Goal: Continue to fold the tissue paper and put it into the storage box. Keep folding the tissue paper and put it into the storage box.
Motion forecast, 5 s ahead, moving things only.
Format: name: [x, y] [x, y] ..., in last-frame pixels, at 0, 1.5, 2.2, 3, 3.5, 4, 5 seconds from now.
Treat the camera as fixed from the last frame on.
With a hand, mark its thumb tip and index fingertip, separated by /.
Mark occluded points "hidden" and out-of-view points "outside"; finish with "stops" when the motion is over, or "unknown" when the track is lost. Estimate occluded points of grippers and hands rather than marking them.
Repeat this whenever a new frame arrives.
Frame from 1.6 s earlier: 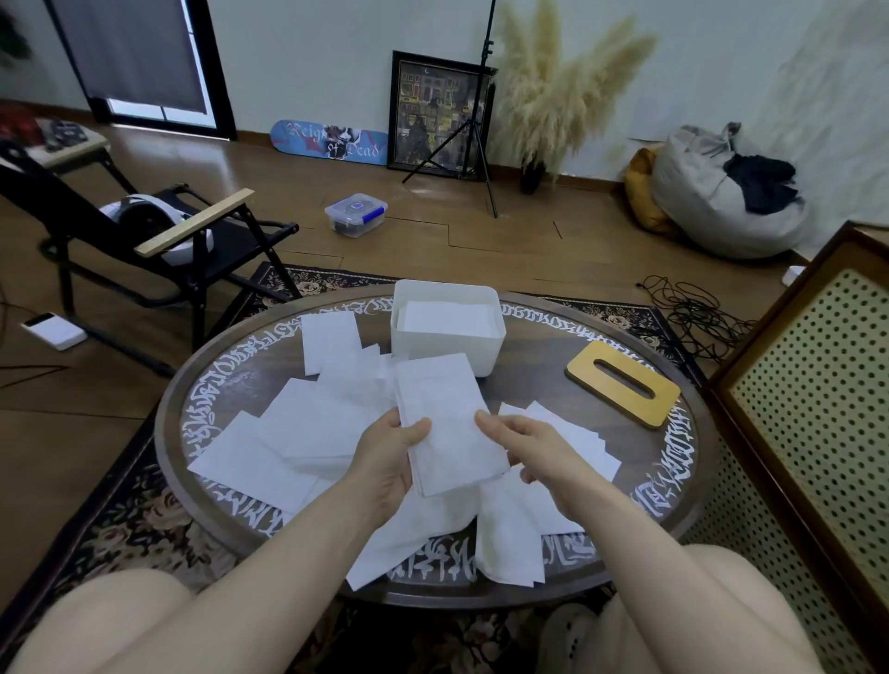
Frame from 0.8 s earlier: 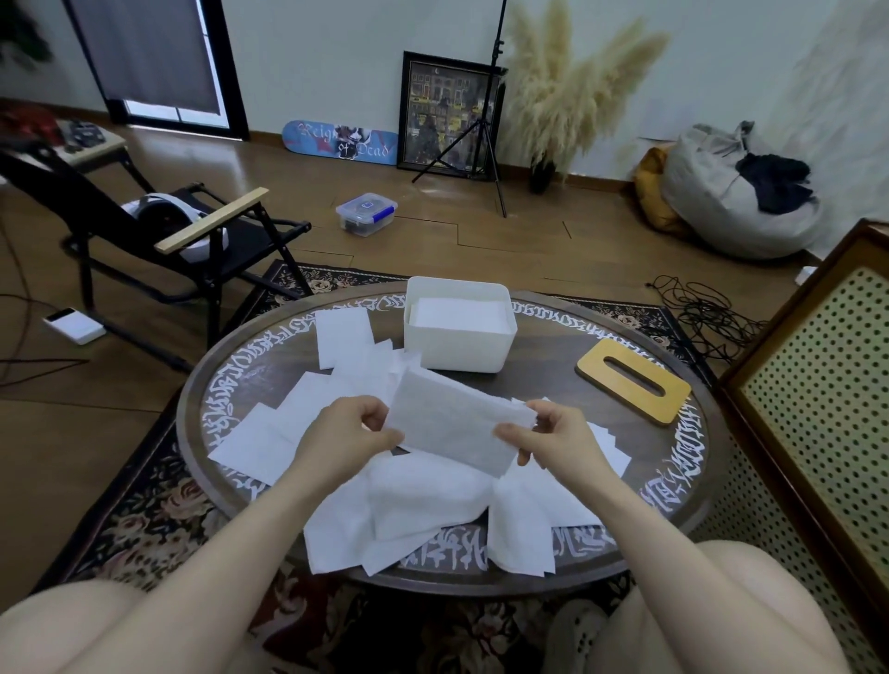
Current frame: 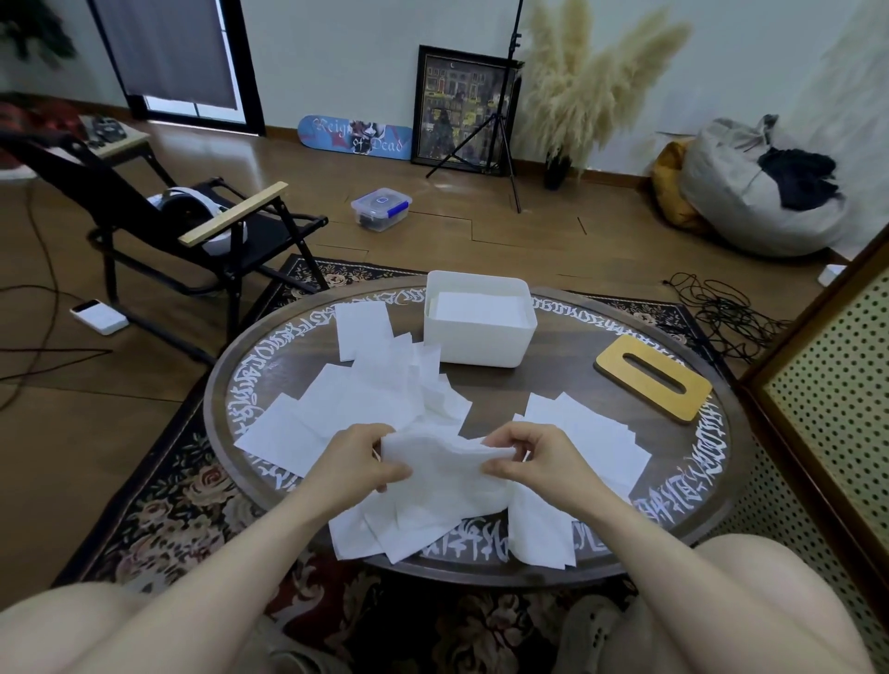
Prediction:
white folded tissue stack: [444, 466] [483, 288] [483, 306] stops
white tissue sheet: [539, 525] [539, 525] [539, 525] [539, 525] [539, 525] [539, 525] [517, 518]
left hand: [405, 468]/[401, 466] [435, 286]/[438, 286] [446, 293]/[448, 267] [461, 311]/[467, 302] [462, 323]/[469, 322] [462, 437]/[466, 430] [479, 482]/[481, 465]
right hand: [483, 465]/[483, 452] [528, 296]/[523, 295] [518, 297]/[522, 276] [495, 314]/[486, 304] [534, 349]/[524, 347] [535, 471]/[530, 461] [524, 516]/[489, 496]

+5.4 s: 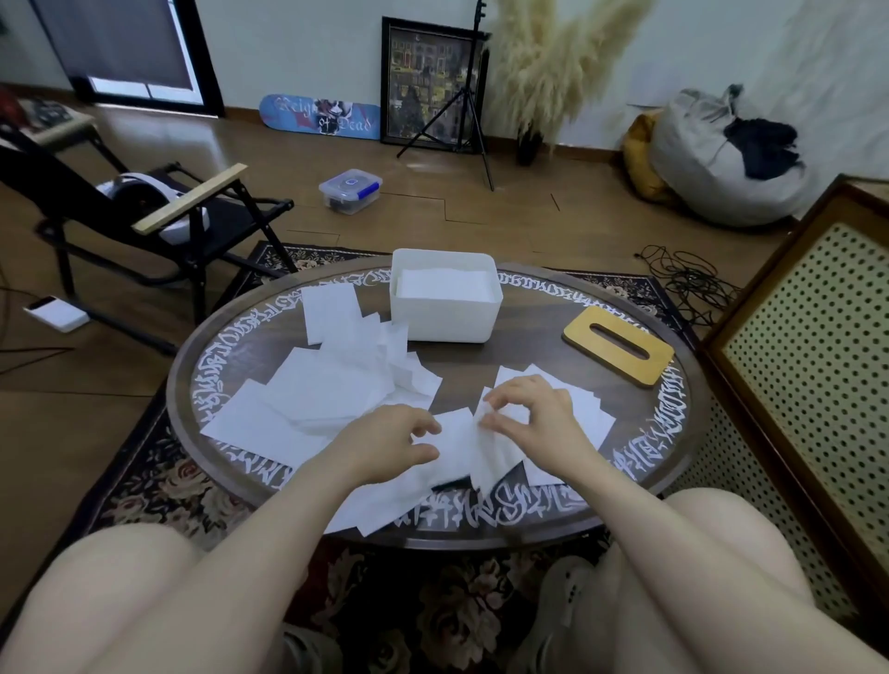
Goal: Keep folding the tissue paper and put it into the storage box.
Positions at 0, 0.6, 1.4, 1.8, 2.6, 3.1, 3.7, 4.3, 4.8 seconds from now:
white tissue sheet: [493, 445] [462, 427] [449, 424] [458, 422] [388, 412] [388, 410] [418, 411] [423, 422] [428, 424]
white tissue sheet: hidden hidden [478, 487] [478, 487] [457, 445] [474, 419] [497, 380] [472, 410] [476, 414]
left hand: [436, 445]/[442, 425] [424, 394]/[434, 402] [416, 380]/[432, 391] [444, 404]/[450, 393] [358, 397]/[370, 394] [355, 395]/[367, 398] [390, 386]/[408, 395] [432, 384]/[452, 385] [433, 377]/[458, 385]
right hand: [478, 413]/[485, 420] [494, 371]/[484, 387] [482, 390]/[477, 405] [477, 414]/[489, 421] [472, 439]/[486, 434] [489, 406]/[498, 406] [522, 374]/[514, 379] [490, 398]/[492, 404] [485, 404]/[486, 406]

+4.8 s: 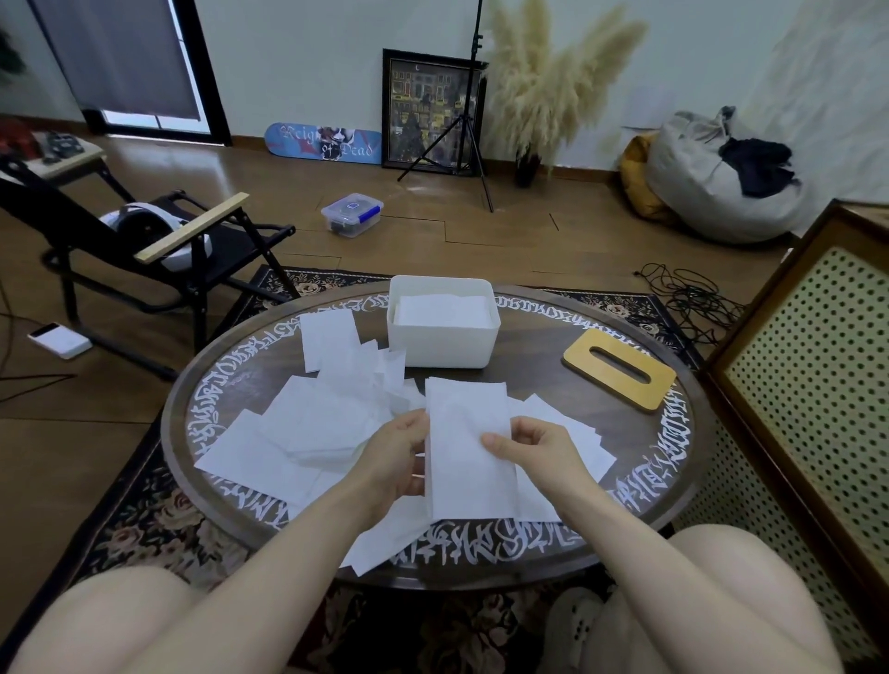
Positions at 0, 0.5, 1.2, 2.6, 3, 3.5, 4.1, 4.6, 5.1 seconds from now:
white tissue sheet: [472, 449] [469, 443] [426, 440] [428, 453] [432, 449] [422, 448] hidden hidden hidden
white tissue sheet: [572, 438] [572, 438] [542, 436] [486, 430] [485, 450] [470, 441] [458, 449] [454, 458] [450, 502]
left hand: [429, 408]/[455, 417] [448, 435]/[454, 420] [407, 431]/[413, 420] [421, 440]/[439, 431] [421, 433]/[441, 426] [421, 425]/[441, 420] [421, 421]/[442, 424] [439, 438]/[446, 415] [438, 480]/[444, 466]
right hand: [482, 436]/[483, 438] [496, 440]/[498, 440] [537, 473]/[547, 439] [513, 413]/[509, 414] [512, 421]/[513, 425] [497, 414]/[499, 418] [487, 420]/[488, 428] [497, 402]/[506, 399] [482, 460]/[501, 466]

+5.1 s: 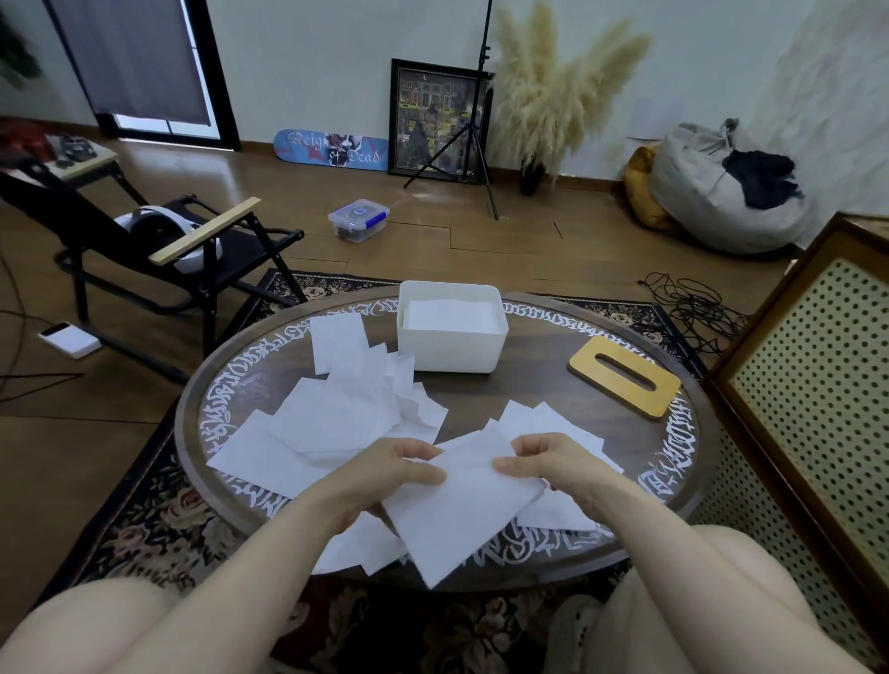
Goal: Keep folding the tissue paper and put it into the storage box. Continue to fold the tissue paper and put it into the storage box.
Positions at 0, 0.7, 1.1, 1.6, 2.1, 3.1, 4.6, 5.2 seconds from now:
white tissue sheet: [461, 503] [448, 468] [448, 450] [455, 357] [455, 295] [453, 310] stops
white tissue sheet: [567, 432] [567, 432] [567, 432] [567, 432] [567, 432] [567, 432] [567, 432] [531, 449]
left hand: [449, 481]/[454, 468] [401, 470]/[393, 467] [399, 467]/[396, 469] [408, 364]/[409, 351] [408, 300]/[413, 290] [411, 313]/[414, 308] [440, 475]/[430, 465] [441, 475]/[429, 468]
right hand: [490, 463]/[510, 469] [491, 476]/[493, 469] [492, 471]/[493, 474] [504, 366]/[497, 358] [499, 310]/[494, 299] [501, 317]/[490, 309] [541, 461]/[543, 443] [559, 428]/[548, 437]

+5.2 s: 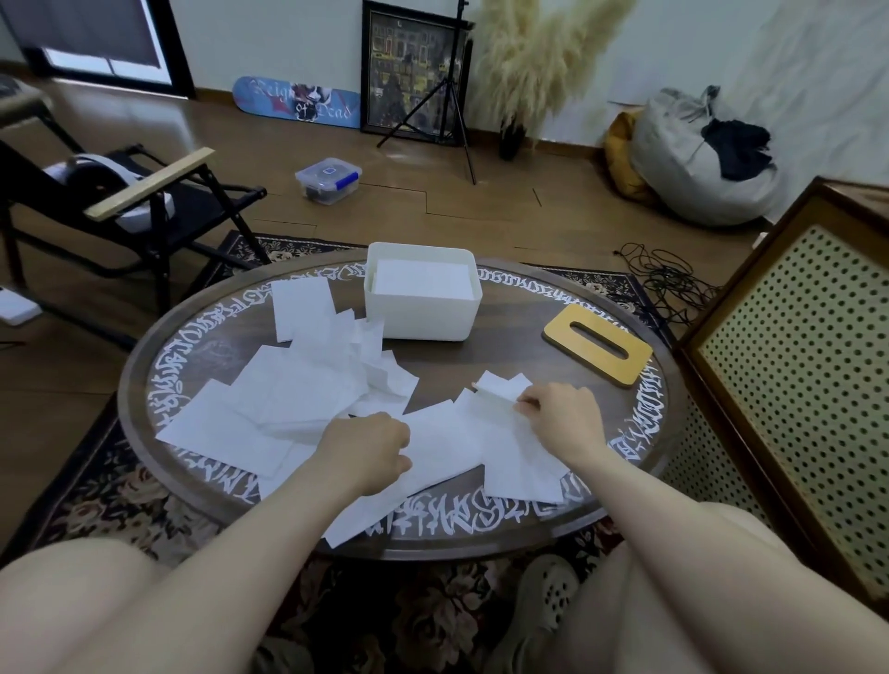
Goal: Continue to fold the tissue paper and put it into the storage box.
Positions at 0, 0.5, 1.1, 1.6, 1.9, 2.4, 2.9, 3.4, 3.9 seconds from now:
white tissue sheet: [503, 417] [477, 412] [441, 441] [428, 427] [422, 424] [421, 428] [419, 430] [416, 426] [418, 423]
white tissue sheet: [517, 388] [517, 388] [517, 388] [517, 388] [527, 405] [524, 404] [528, 395] [488, 431] [511, 427]
left hand: [409, 445]/[397, 437] [444, 416]/[427, 416] [436, 420]/[434, 405] [404, 403]/[410, 394] [398, 401]/[406, 393] [396, 402]/[402, 395] [394, 411]/[401, 399] [389, 400]/[396, 394] [390, 401]/[400, 395]
right hand: [531, 396]/[521, 404] [498, 394]/[492, 397] [467, 434]/[474, 438] [516, 430]/[522, 405] [530, 431]/[524, 410] [538, 411]/[529, 411] [554, 403]/[544, 411] [524, 410]/[528, 421] [540, 411]/[547, 427]

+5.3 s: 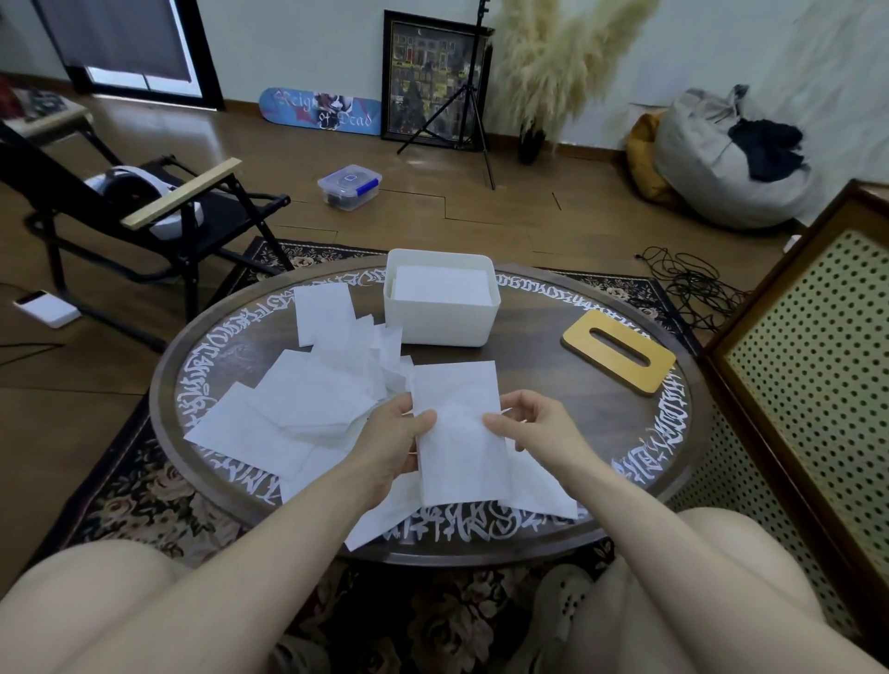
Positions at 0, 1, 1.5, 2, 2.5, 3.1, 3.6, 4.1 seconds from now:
white tissue sheet: [461, 432] [435, 423] [428, 427] [431, 429] [434, 429] [439, 429] [424, 426] [423, 427]
white tissue sheet: [536, 484] [536, 484] [536, 484] [547, 464] [544, 454] [532, 407] [497, 395] [470, 404]
left hand: [433, 411]/[441, 396] [413, 413]/[416, 397] [403, 414]/[409, 401] [408, 416]/[414, 403] [410, 416]/[413, 402] [409, 409]/[418, 404] [422, 398]/[437, 412] [430, 401]/[449, 401]
right hand: [483, 410]/[489, 407] [522, 433]/[524, 421] [540, 469]/[554, 430] [541, 453]/[574, 431] [565, 430]/[568, 435] [571, 383]/[569, 394] [509, 395]/[508, 404] [505, 396]/[500, 402]

